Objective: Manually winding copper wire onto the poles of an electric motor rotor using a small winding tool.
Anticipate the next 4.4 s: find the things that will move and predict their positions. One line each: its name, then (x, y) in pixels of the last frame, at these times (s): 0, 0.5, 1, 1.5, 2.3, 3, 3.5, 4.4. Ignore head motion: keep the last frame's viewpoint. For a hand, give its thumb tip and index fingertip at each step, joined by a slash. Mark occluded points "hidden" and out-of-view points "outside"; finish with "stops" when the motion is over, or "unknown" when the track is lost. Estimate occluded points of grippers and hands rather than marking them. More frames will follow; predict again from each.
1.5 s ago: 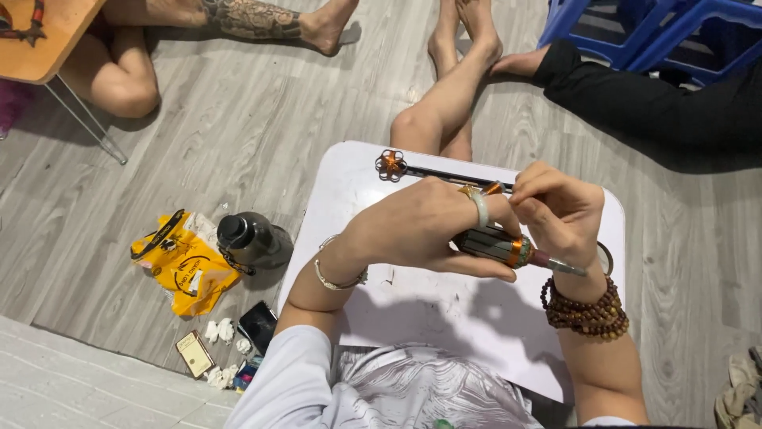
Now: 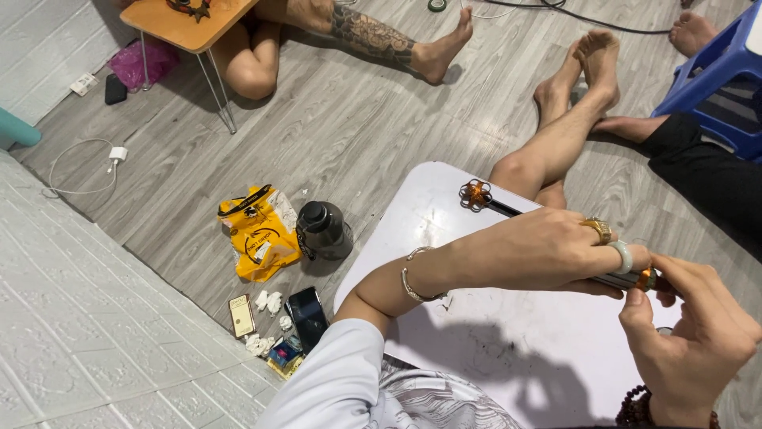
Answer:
motor rotor with copper windings and steel shaft: (637, 279) (622, 267) (624, 268) (629, 268) (631, 274) (622, 220) (613, 200) (601, 276)
left hand: (612, 292)/(632, 259) (610, 282)/(631, 253) (608, 278)/(641, 243) (616, 277)/(636, 250) (606, 288)/(636, 252) (615, 250)/(652, 198) (605, 219)/(625, 187) (603, 279)/(599, 274)
right hand: (635, 294)/(652, 257) (620, 278)/(645, 241) (612, 282)/(659, 233) (620, 279)/(642, 246) (694, 257)/(631, 227) (606, 259)/(608, 246) (606, 266)/(612, 258) (621, 262)/(629, 263)

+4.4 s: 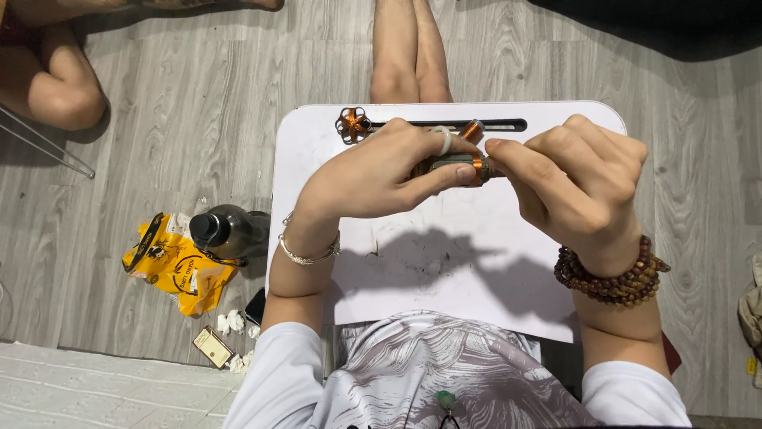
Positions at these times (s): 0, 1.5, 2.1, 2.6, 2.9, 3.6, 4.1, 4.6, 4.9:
motor rotor with copper windings and steel shaft: (472, 170) (460, 136) (477, 153) (463, 132) (478, 143) (477, 134) (454, 112) (436, 122) (436, 118)
left hand: (469, 175)/(474, 166) (462, 170)/(462, 112) (473, 181)/(478, 130) (455, 146)/(466, 110) (473, 160)/(481, 123) (480, 160)/(483, 126) (441, 122)/(455, 99) (445, 163)/(458, 90) (445, 151)/(456, 83)
right hand: (488, 145)/(493, 142) (473, 151)/(471, 136) (461, 149)/(474, 134) (513, 178)/(590, 110) (480, 163)/(504, 129) (481, 154)/(495, 125) (476, 142)/(469, 133) (478, 146)/(471, 141) (474, 155)/(466, 147)

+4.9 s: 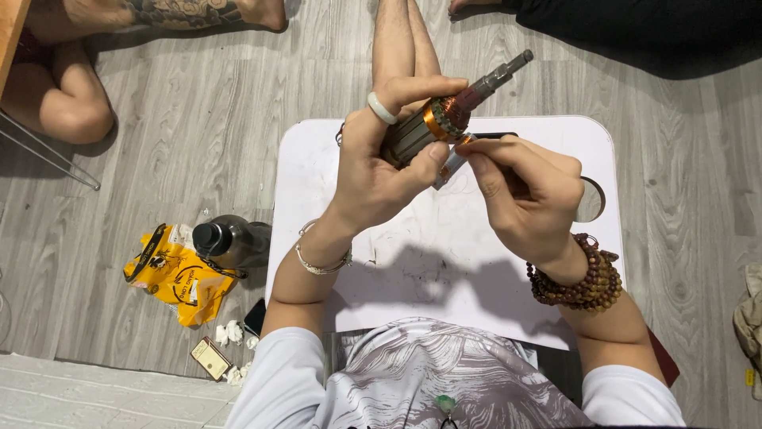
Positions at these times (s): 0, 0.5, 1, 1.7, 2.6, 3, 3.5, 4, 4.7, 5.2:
motor rotor with copper windings and steel shaft: (436, 122) (437, 101) (435, 107) (465, 160) (463, 195) (468, 224) (465, 209) (442, 128) (457, 174) (463, 178)
thin copper wire strand: (456, 145) (458, 141) (455, 157) hidden (473, 173) (471, 197) (461, 178) (450, 158) hidden hidden
left hand: (444, 153)/(454, 89) (445, 128)/(457, 73) (444, 139)/(455, 80) (467, 169)/(471, 148) (446, 214)/(449, 183) (455, 238)/(459, 199) (456, 223)/(467, 182) (438, 160)/(430, 108) (450, 190)/(452, 150) (452, 204)/(451, 157)
right hand: (472, 158)/(465, 151) (476, 168)/(470, 158) (473, 179)/(467, 170) (491, 162)/(479, 158) (485, 162)/(485, 163) (482, 195)/(481, 189) (474, 186)/(465, 182) (461, 175)/(460, 172) (473, 165)/(476, 166) (475, 174)/(480, 174)

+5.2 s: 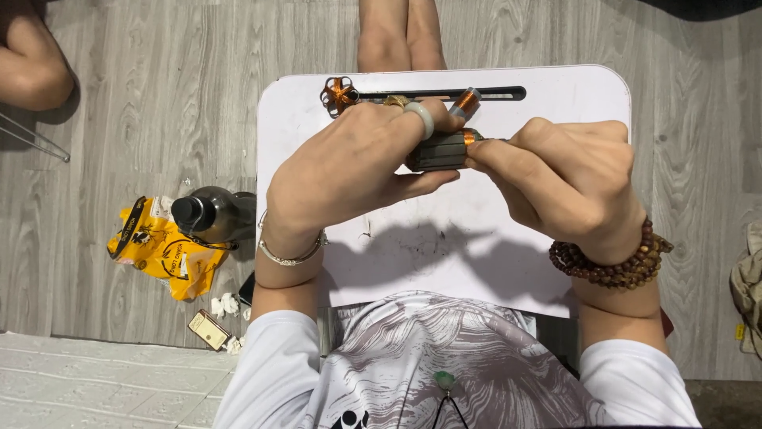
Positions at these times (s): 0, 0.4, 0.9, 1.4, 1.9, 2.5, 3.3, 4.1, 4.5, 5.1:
motor rotor with copper windings and steel shaft: (460, 149) (453, 115) (451, 103) (468, 145) (469, 112) (429, 79) (411, 66) (489, 189) (489, 199) (472, 171)
thin copper wire strand: hidden (459, 161) (458, 156) (470, 153) (482, 150) (467, 145) (464, 114) (498, 106) (484, 114) hidden
left hand: (446, 178)/(444, 125) (449, 154)/(441, 95) (456, 132)/(446, 87) (470, 186)/(462, 128) (469, 144)/(463, 95) (438, 116)/(454, 37) (393, 99)/(425, 23) (484, 213)/(489, 153) (487, 219)/(487, 179) (475, 199)/(465, 157)
right hand: (473, 143)/(479, 144) (467, 167)/(476, 173) (467, 168)/(473, 169) (484, 144)/(492, 142) (485, 160)/(494, 159) (481, 169)/(486, 167) (483, 138)/(491, 138) (504, 64)/(502, 63) (481, 79)/(478, 79) (479, 180)/(459, 123)

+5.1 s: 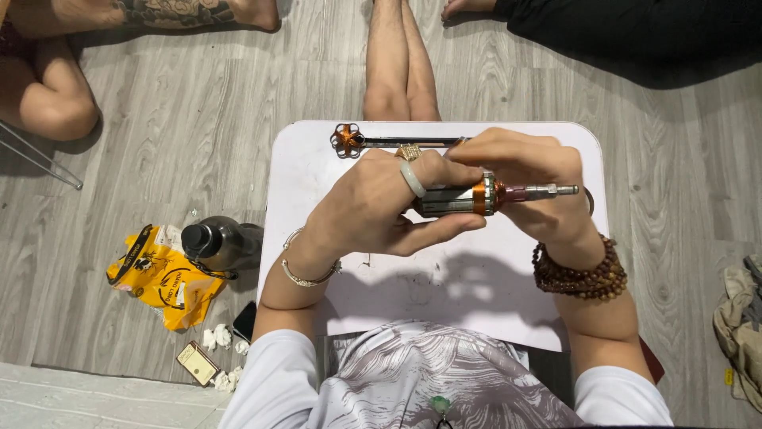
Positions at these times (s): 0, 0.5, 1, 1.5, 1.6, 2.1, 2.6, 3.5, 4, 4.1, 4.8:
motor rotor with copper windings and steel shaft: (474, 195) (467, 140) (465, 141) (458, 129) (457, 132) (440, 119) (438, 87) (468, 152) (470, 179) (469, 189) (486, 226)
thin copper wire strand: hidden hidden hidden hidden hidden (463, 139) (455, 129) (489, 163) (484, 162) (481, 167) (488, 196)
left hand: (475, 221)/(469, 183) (467, 154)/(489, 110) (457, 174)/(491, 109) (466, 157)/(451, 103) (466, 161)/(448, 110) (445, 144)/(428, 95) (447, 101)/(426, 78) (480, 140)/(448, 142) (482, 167)/(451, 168) (481, 184)/(461, 165) (491, 232)/(478, 205)
right hand: (478, 206)/(461, 157) (466, 167)/(471, 152) (475, 161)/(474, 151) (474, 153)/(469, 138) (472, 156)/(465, 145) (470, 147)/(474, 134) (476, 170)/(471, 167) (498, 162)/(509, 158) (495, 147)/(505, 148) (490, 157)/(499, 151) (489, 192)/(495, 184)

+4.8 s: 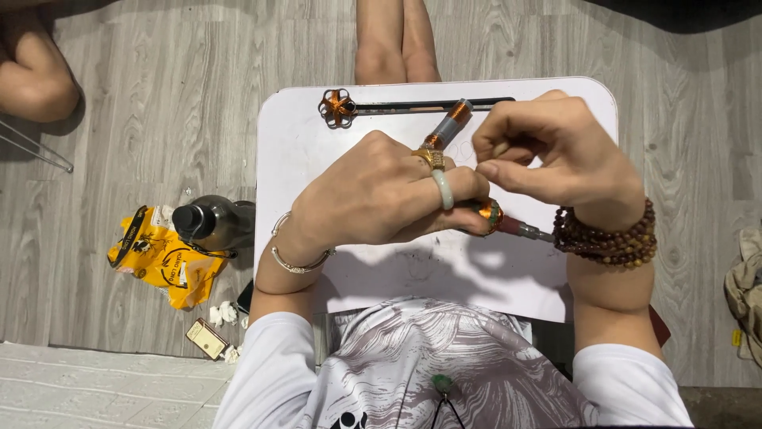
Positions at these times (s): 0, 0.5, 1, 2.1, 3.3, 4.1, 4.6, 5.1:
motor rotor with copper windings and steel shaft: (479, 214) (467, 181) (446, 163) (464, 207) (446, 179) (468, 210) (472, 228) (476, 239)
thin copper wire strand: (483, 179) hidden hidden (468, 131) hidden (439, 150) (441, 153) (446, 155)
left hand: (484, 221)/(471, 191) (467, 202)/(469, 166) (437, 161)/(447, 132) (459, 229)/(461, 184) (458, 210)/(443, 160) (472, 237)/(459, 193) (477, 257)/(465, 213) (481, 267)/(465, 222)
right hand: (485, 175)/(490, 166) (455, 156)/(457, 146) (442, 150)/(450, 143) (452, 95)/(452, 98) (454, 157)/(453, 148) (429, 137)/(431, 138) (427, 120)/(423, 123) (426, 109)/(421, 112)

